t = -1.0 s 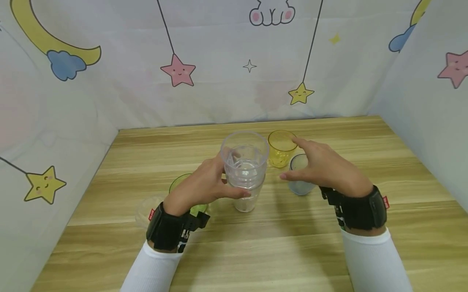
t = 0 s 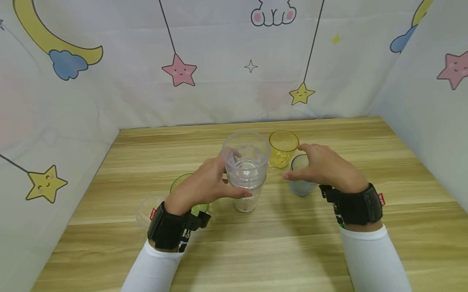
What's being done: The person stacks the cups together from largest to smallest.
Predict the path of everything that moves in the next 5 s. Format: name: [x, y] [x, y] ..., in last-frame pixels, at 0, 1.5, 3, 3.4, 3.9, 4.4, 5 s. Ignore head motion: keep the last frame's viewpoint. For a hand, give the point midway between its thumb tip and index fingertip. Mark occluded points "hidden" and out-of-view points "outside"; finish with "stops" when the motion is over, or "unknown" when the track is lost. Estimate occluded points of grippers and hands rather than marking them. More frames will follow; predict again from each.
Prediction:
blue translucent cup: [301, 177] [301, 176] [291, 163] [290, 162] [288, 157] [288, 149] [291, 137]
right hand: [284, 161] [288, 166] [281, 151] [281, 149] [281, 145] [283, 135] [291, 123]

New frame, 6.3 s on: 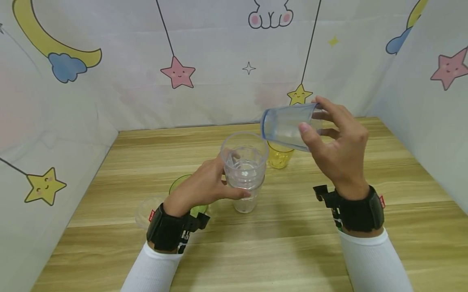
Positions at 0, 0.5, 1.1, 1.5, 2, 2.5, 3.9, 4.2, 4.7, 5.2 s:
blue translucent cup: [290, 127] [291, 124] [285, 128] [282, 129] [272, 137] [263, 139] [241, 149] [241, 149] [246, 148] [246, 148]
right hand: [304, 113] [310, 110] [305, 114] [302, 118] [292, 123] [278, 130] [241, 143] [242, 145] [248, 151] [252, 155]

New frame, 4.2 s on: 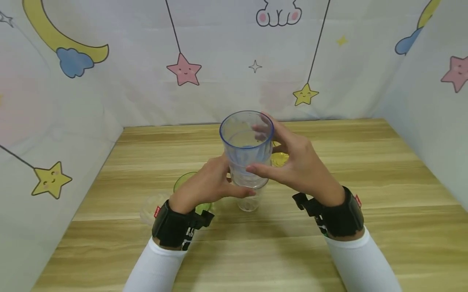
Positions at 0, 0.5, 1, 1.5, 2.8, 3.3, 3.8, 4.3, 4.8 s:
right hand: [249, 143] [255, 149] [259, 153] [259, 158] [266, 151] [267, 150] [267, 149] [269, 146] [273, 144]

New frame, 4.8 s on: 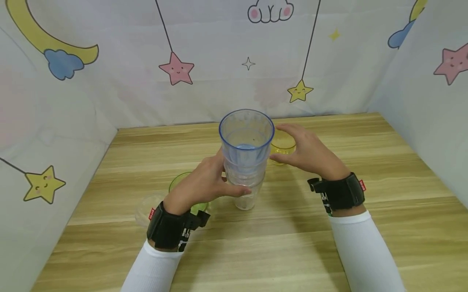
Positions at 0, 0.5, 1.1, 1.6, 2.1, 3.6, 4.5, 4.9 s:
yellow translucent cup: [282, 147] [282, 147] [282, 147] [282, 147] [281, 146] [284, 138] [284, 129] [285, 125]
right hand: [268, 141] [271, 140] [271, 139] [272, 139] [275, 140] [279, 133] [279, 128] [277, 125]

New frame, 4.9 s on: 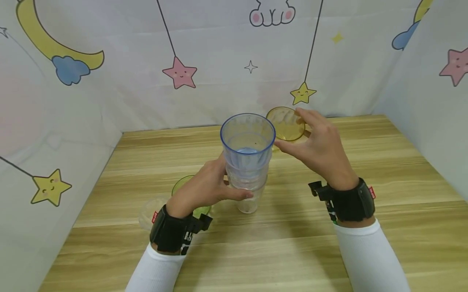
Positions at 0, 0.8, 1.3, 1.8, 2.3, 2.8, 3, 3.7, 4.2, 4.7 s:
yellow translucent cup: [284, 129] [285, 119] [289, 113] [292, 108] [296, 102] [300, 98] [303, 94] [308, 91] [304, 97] [293, 102]
right hand: [279, 127] [281, 121] [287, 117] [291, 113] [300, 108] [311, 104] [317, 101] [327, 97] [325, 103] [314, 108]

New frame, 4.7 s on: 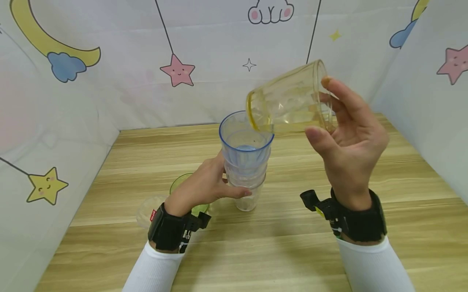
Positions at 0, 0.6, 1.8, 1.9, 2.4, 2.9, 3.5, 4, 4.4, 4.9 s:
yellow translucent cup: [290, 101] [274, 111] [240, 132] stops
left hand: [244, 172] [243, 173] [242, 175] [242, 175] [242, 178] [241, 178] [231, 178] [218, 182] [212, 183] [204, 184]
right hand: [311, 108] [294, 109] [255, 121] [249, 125] [239, 132] [233, 149] [232, 165] [234, 171] stops

